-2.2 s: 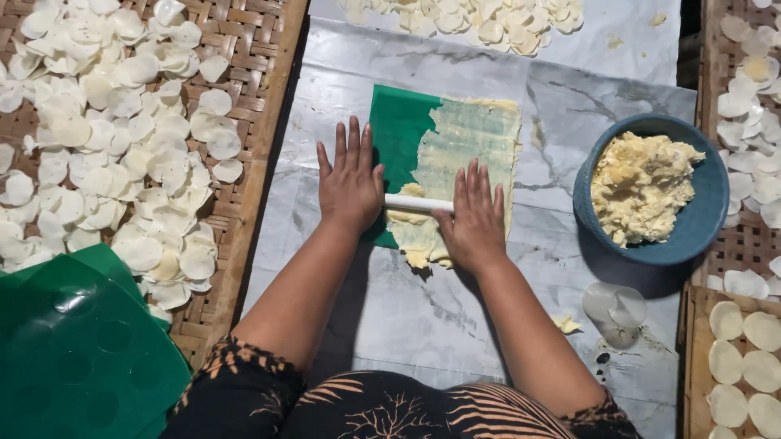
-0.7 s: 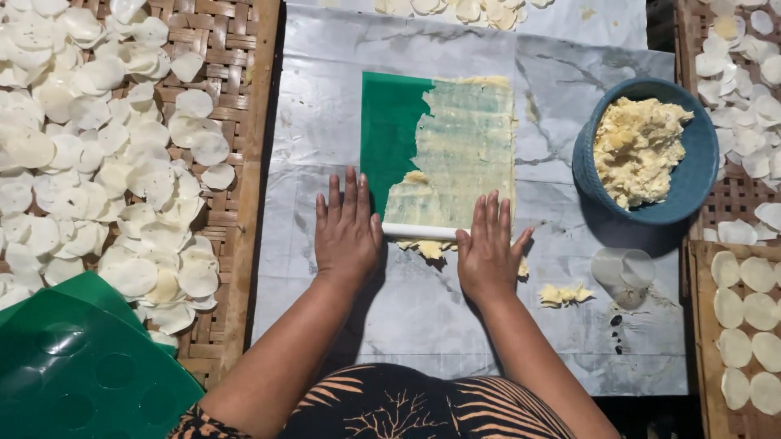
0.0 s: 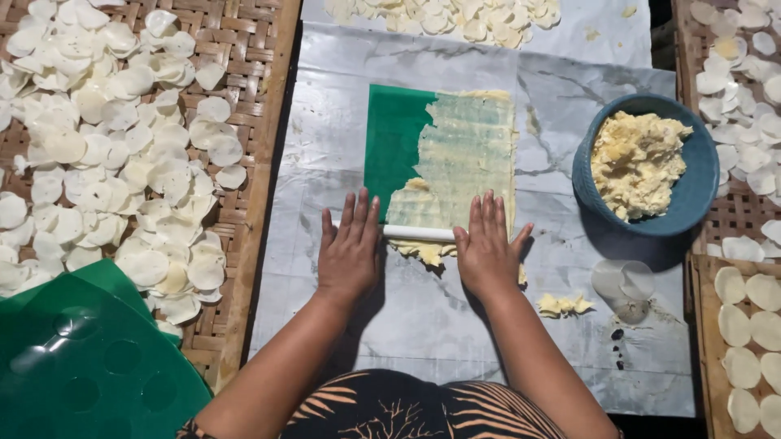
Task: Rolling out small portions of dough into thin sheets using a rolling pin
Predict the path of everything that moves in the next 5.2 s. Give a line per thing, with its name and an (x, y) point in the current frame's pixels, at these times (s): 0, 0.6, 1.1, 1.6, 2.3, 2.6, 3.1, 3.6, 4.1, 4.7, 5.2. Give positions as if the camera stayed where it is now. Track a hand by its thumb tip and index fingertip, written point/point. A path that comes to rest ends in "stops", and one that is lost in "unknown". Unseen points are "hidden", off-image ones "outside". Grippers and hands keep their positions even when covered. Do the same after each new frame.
white rolling pin: (420, 234) (426, 187) (424, 224) (418, 244) (423, 209) (423, 180) (422, 192) (423, 178) (423, 178) (423, 204) (421, 166)
left hand: (383, 233)/(377, 196) (394, 145)/(378, 108) (384, 186)/(370, 150) (380, 220)/(365, 183) (386, 209)/(374, 176) (390, 145)/(375, 114) (389, 173)/(374, 137) (391, 144)/(377, 111) (394, 142)/(373, 105) (382, 204)/(383, 193) (384, 168)/(379, 160)
right hand: (456, 225)/(476, 196) (457, 136)/(482, 106) (461, 190)/(481, 163) (454, 221)/(472, 189) (449, 224)/(471, 191) (447, 158)/(466, 131) (448, 186)/(470, 154) (447, 153)/(469, 124) (445, 154)/(472, 118) (436, 181)/(420, 160) (460, 158)/(461, 143)

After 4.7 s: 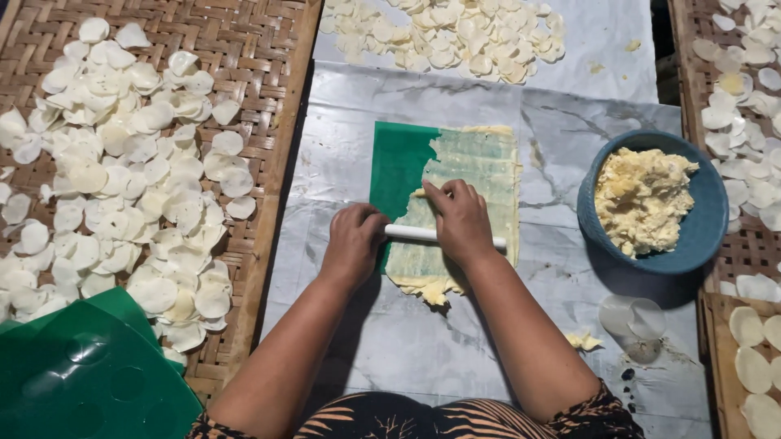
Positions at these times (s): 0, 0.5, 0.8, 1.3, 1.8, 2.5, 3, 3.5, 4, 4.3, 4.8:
white rolling pin: (427, 235) (425, 199) (425, 193) (426, 194) (427, 191) (429, 210) (421, 243) (428, 263) (421, 295) stops
left hand: (387, 235)/(387, 224) (388, 200)/(384, 193) (392, 194)/(394, 172) (398, 178)/(389, 151) (400, 172)/(389, 144) (396, 163)/(375, 132) (384, 237)/(370, 205) (389, 229)/(376, 192) (362, 304)/(377, 281) (357, 301)/(367, 283) (347, 311)/(367, 285)
right hand: (440, 213)/(425, 192) (464, 192)/(465, 177) (461, 188)/(468, 163) (457, 177)/(474, 151) (455, 173)/(474, 148) (467, 172)/(488, 146) (460, 241)/(478, 214) (471, 231)/(480, 201) (470, 309)/(473, 284) (573, 264)/(577, 249) (619, 222)/(656, 203)

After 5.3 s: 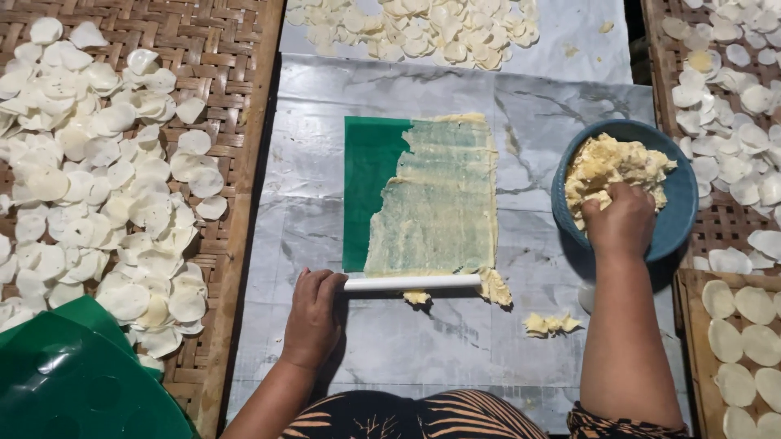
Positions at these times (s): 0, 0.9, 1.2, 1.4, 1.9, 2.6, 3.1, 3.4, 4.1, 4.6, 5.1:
white rolling pin: (395, 283) (393, 282) (386, 280) (369, 280) (393, 175) (398, 177) (395, 206) (396, 177) (405, 158) (401, 162) (400, 180)
small lump of dough: (620, 185) (650, 179) (408, 178) (389, 180) stops
left hand: (327, 299)/(343, 276) (323, 300)/(340, 277) (318, 303)/(333, 279) (312, 303)/(323, 279) (343, 181)/(350, 165) (366, 149)/(344, 121) (355, 206)/(351, 171) (353, 175)/(361, 149) (380, 157)/(375, 136) (375, 142)/(366, 116) (365, 171)/(364, 165)
right hand: (596, 201)/(610, 194) (617, 187)/(651, 173) (417, 183)/(419, 169) (396, 179)/(402, 173) (440, 163)/(447, 155) (430, 150)/(450, 126) (425, 219)/(440, 189) (440, 198)/(439, 181) (443, 172)/(441, 159) (425, 153)/(442, 131) (435, 185)/(440, 173)

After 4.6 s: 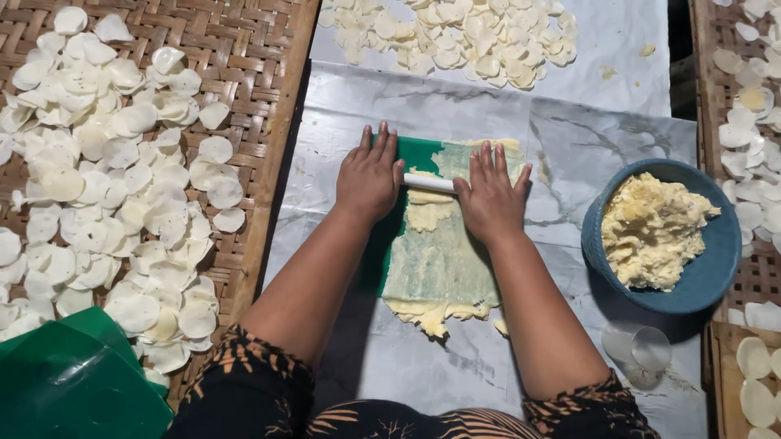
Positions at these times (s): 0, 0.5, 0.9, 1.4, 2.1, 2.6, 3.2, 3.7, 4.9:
white rolling pin: (428, 183) (426, 201) (428, 234) (431, 194) (430, 208) (431, 163) (422, 185) (417, 163) (426, 152)
left hand: (404, 161)/(396, 132) (391, 190)/(389, 183) (390, 231)/(389, 207) (402, 150)/(388, 116) (395, 221)/(388, 183) (407, 139)/(394, 109) (412, 218)/(411, 175) (417, 208)/(414, 180) (406, 109)/(389, 84)
right hand: (455, 177)/(474, 153) (462, 209)/(468, 197) (445, 250)/(470, 213) (445, 161)/(470, 134) (454, 234)/(471, 197) (450, 157)/(476, 134) (465, 203)/(466, 184) (467, 170)/(455, 156) (437, 147)/(463, 122)

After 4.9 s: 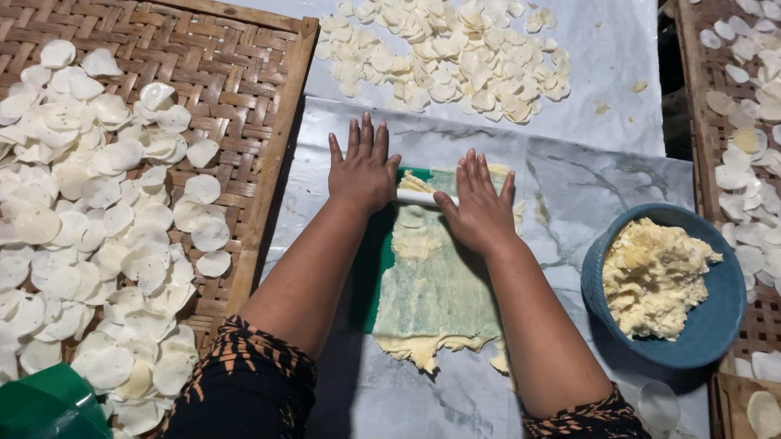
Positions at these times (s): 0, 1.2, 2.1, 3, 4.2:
left hand: (401, 155)/(384, 128) (384, 192)/(382, 181) (383, 212)/(379, 176) (391, 187)/(372, 149) (383, 139)/(354, 114)
right hand: (433, 194)/(459, 167) (461, 211)/(450, 191) (433, 234)/(455, 197) (433, 211)/(466, 172) (461, 218)/(461, 200)

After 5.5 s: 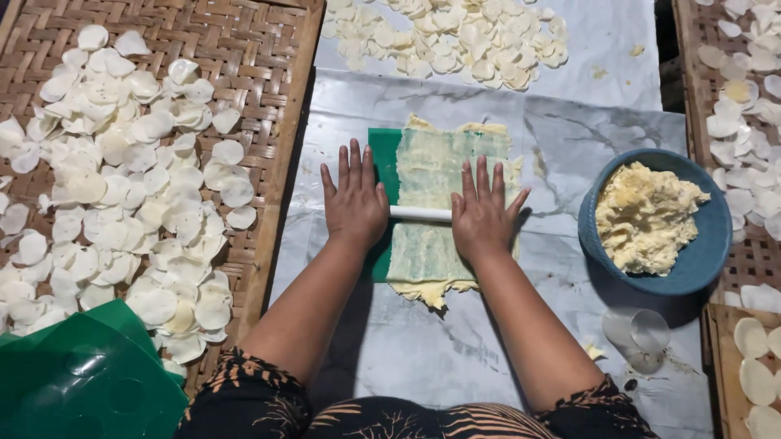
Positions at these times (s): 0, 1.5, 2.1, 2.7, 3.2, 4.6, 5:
white rolling pin: (419, 213) (372, 352) (372, 352) (372, 352) (372, 352) (336, 281) (383, 249)
clump of dough trimmings: hidden (443, 295) (422, 297) (485, 298) (508, 309) (384, 236) (384, 236)
left hand: (383, 182)/(368, 145) (404, 302)/(413, 264) (399, 296)/(417, 267) (395, 295)/(421, 266) (402, 293)/(412, 264) (396, 268)/(392, 246) (377, 224)/(366, 193)
right hand: (454, 193)/(465, 162) (466, 313)/(477, 299) (423, 306)/(421, 305) (451, 299)/(474, 288) (504, 318)/(520, 299) (399, 248)/(419, 240) (424, 241)/(428, 215)

